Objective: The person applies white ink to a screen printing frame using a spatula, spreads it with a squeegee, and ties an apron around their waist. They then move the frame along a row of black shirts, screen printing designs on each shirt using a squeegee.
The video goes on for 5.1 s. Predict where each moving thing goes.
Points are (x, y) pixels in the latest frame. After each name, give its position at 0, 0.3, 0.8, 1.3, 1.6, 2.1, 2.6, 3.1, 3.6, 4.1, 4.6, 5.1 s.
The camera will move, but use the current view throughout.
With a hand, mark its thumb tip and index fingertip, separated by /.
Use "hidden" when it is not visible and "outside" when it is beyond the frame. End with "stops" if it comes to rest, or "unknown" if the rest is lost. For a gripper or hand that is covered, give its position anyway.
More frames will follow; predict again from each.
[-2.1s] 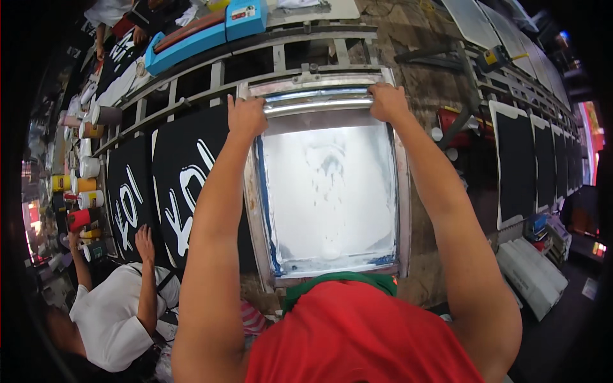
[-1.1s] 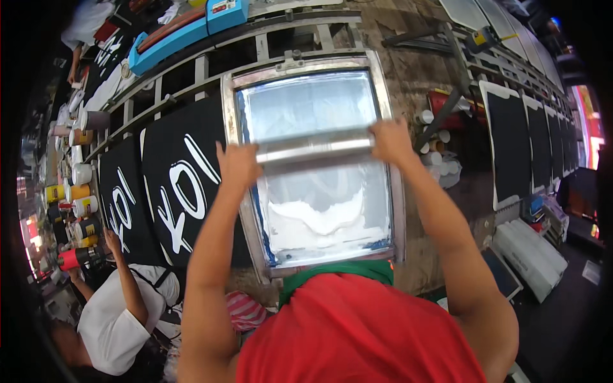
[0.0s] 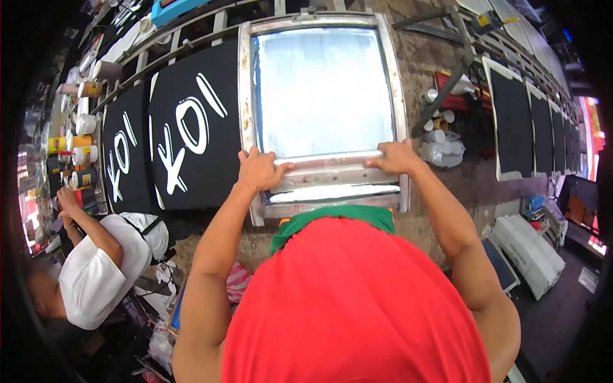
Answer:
metal squeegee: (329, 167) (320, 54) (315, 29) (314, 29) (315, 30) (325, 133) (320, 132) (358, 123) (507, 173) (515, 134) (513, 145) (504, 146)
screen printing frame: (324, 113) (324, 113) (324, 113) (324, 113) (324, 113) (324, 113) (327, 104) (369, 113) (493, 171) (505, 131) (494, 141) (495, 146)
left hand: (290, 164)/(268, 161) (275, 62)/(256, 48) (260, 40)/(262, 23) (261, 35)/(262, 21) (260, 38)/(264, 25) (262, 141)/(268, 130) (272, 178)/(258, 166) (328, 173)/(309, 163) (485, 192)/(468, 177) (505, 158)/(485, 149) (505, 172)/(483, 166) (498, 174)/(479, 167)
right hand: (366, 162)/(383, 152) (361, 58)/(378, 47) (355, 33)/(369, 20) (359, 32)/(366, 19) (367, 32)/(364, 23) (387, 134)/(380, 124) (413, 158)/(425, 156) (447, 182)/(435, 189) (506, 241)/(493, 241) (533, 194)/(523, 199) (525, 180)/(516, 185) (524, 187)/(517, 189)

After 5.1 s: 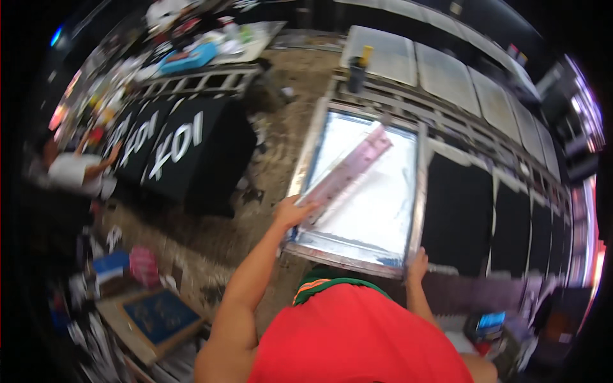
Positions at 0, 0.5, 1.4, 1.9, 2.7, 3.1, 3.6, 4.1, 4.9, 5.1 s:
metal squeegee: (345, 175) (348, 181) (371, 131) (351, 231) (351, 235) (368, 150) (350, 228) (371, 130) (351, 228) (350, 229)
left hand: (317, 203)/(305, 199) (315, 208)/(303, 205) (329, 123)/(336, 115) (296, 219)/(306, 210) (299, 228)/(308, 215) (320, 139)/(328, 133) (299, 218)/(308, 209) (329, 117)/(334, 112) (311, 221)/(307, 205) (319, 220)/(307, 206)
right hand: (423, 246)/(415, 251) (414, 248)/(412, 253) (411, 145)/(409, 139) (400, 245)/(397, 236) (397, 255)/(395, 242) (412, 164)/(411, 158) (399, 244)/(397, 234) (412, 142)/(409, 135) (389, 241)/(397, 229) (383, 239)/(396, 231)

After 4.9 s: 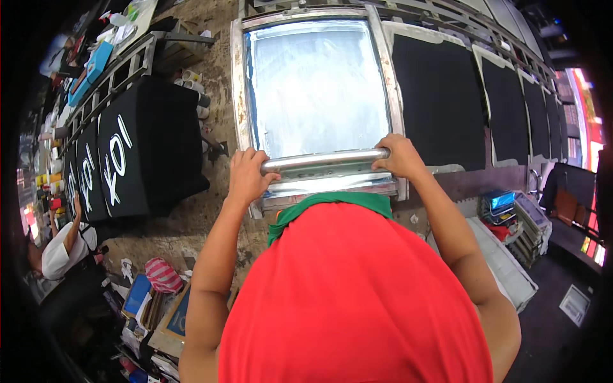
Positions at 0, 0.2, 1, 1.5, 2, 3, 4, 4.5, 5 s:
metal squeegee: (325, 165) (324, 166) (304, 23) (304, 27) (306, 34) (301, 109) (437, 100) (442, 96) (444, 96)
screen printing frame: (319, 105) (319, 105) (319, 105) (319, 105) (319, 105) (321, 102) (419, 98) stops
left hand: (278, 175)/(266, 160) (286, 171)/(266, 160) (250, 35)/(251, 22) (248, 36)/(253, 21) (249, 44)/(254, 36) (270, 151)/(257, 152) (422, 133)/(398, 134) (426, 131)/(401, 131) (430, 127)/(403, 127)
right hand: (374, 164)/(379, 147) (367, 163)/(379, 147) (347, 27)/(357, 15) (349, 28)/(357, 14) (363, 34)/(359, 28) (412, 145)/(400, 155) (483, 143)/(475, 152) (486, 148)/(476, 157) (489, 146)/(483, 150)

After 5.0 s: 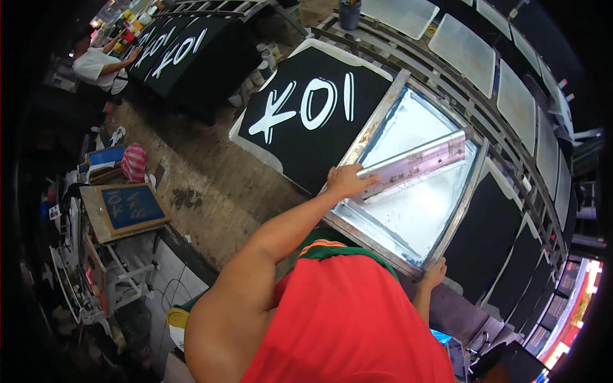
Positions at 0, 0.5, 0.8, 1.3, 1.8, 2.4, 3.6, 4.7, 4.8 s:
metal squeegee: (413, 166) (414, 167) (422, 169) (435, 134) (409, 190) (413, 181) (389, 218) (389, 222) (387, 224)
left hand: (379, 179)/(361, 170) (372, 183)/(357, 169) (375, 143)/(387, 134) (397, 106)/(403, 100) (363, 156)/(374, 152) (370, 151)/(379, 146) (342, 187)/(353, 184) (351, 205)/(353, 186) (355, 205)/(352, 186)
right hand: (444, 256)/(436, 259) (451, 237)/(462, 237) (456, 196)/(464, 171) (466, 166)/(465, 157) (446, 223)/(446, 211) (446, 215)/(447, 204) (424, 252)/(426, 238) (415, 249)/(427, 239) (413, 248)/(424, 241)

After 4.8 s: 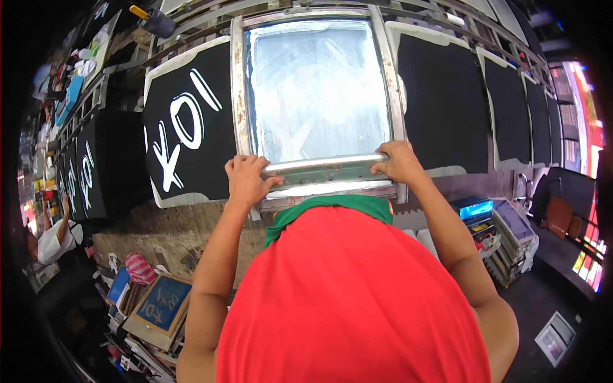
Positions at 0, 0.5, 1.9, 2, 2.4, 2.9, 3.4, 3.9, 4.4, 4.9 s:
metal squeegee: (326, 169) (319, 123) (307, 24) (307, 23) (311, 57) (330, 187) (298, 103) (457, 156) (449, 112) (440, 108)
screen printing frame: (320, 107) (320, 107) (320, 107) (320, 107) (320, 107) (320, 107) (323, 102) (462, 149) (435, 107) (427, 106)
left hand: (281, 177)/(265, 163) (276, 120)/(256, 116) (252, 33)/(252, 19) (253, 33)/(252, 21) (252, 69)/(255, 58) (267, 196)/(272, 179) (271, 154)/(257, 154) (408, 176)/(391, 161) (425, 149)/(400, 145) (425, 148)/(399, 148)
right hand: (372, 168)/(380, 152) (361, 116)/(376, 107) (361, 26)/(359, 15) (362, 24)/(360, 16) (371, 61)/(367, 52) (390, 186)/(392, 170) (410, 156)/(403, 167) (481, 246)/(470, 250) (490, 171)/(481, 180) (487, 154)/(479, 165)

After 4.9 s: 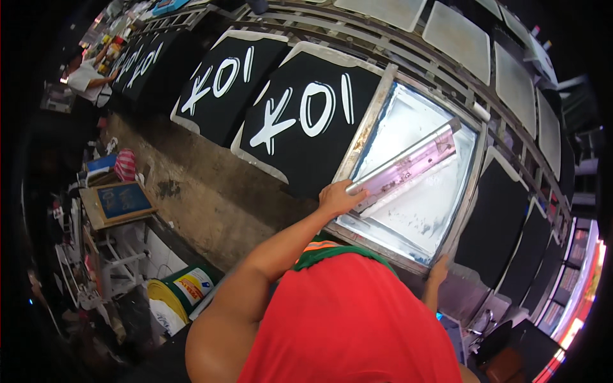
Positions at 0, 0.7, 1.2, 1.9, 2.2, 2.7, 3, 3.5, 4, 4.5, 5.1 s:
metal squeegee: (405, 169) (411, 163) (409, 163) (415, 165) (433, 150) (426, 156) (392, 231) (440, 121) (385, 244) (440, 119) (421, 167)
left hand: (368, 192)/(351, 185) (375, 187)/(358, 180) (376, 186)/(361, 178) (367, 171)/(359, 157) (393, 126)/(403, 118) (383, 132)/(390, 124) (345, 206)/(354, 199) (400, 97)/(407, 91) (337, 219)/(352, 210) (402, 92)/(407, 88) (379, 138)/(387, 136)
right hand: (447, 251)/(436, 260) (449, 254)/(440, 257) (448, 252)/(440, 253) (476, 213)/(492, 201) (467, 180)/(464, 169) (459, 182)/(459, 174) (428, 257)/(427, 244) (471, 149)/(470, 142) (420, 266)/(423, 254) (473, 146)/(473, 138) (455, 198)/(456, 187)

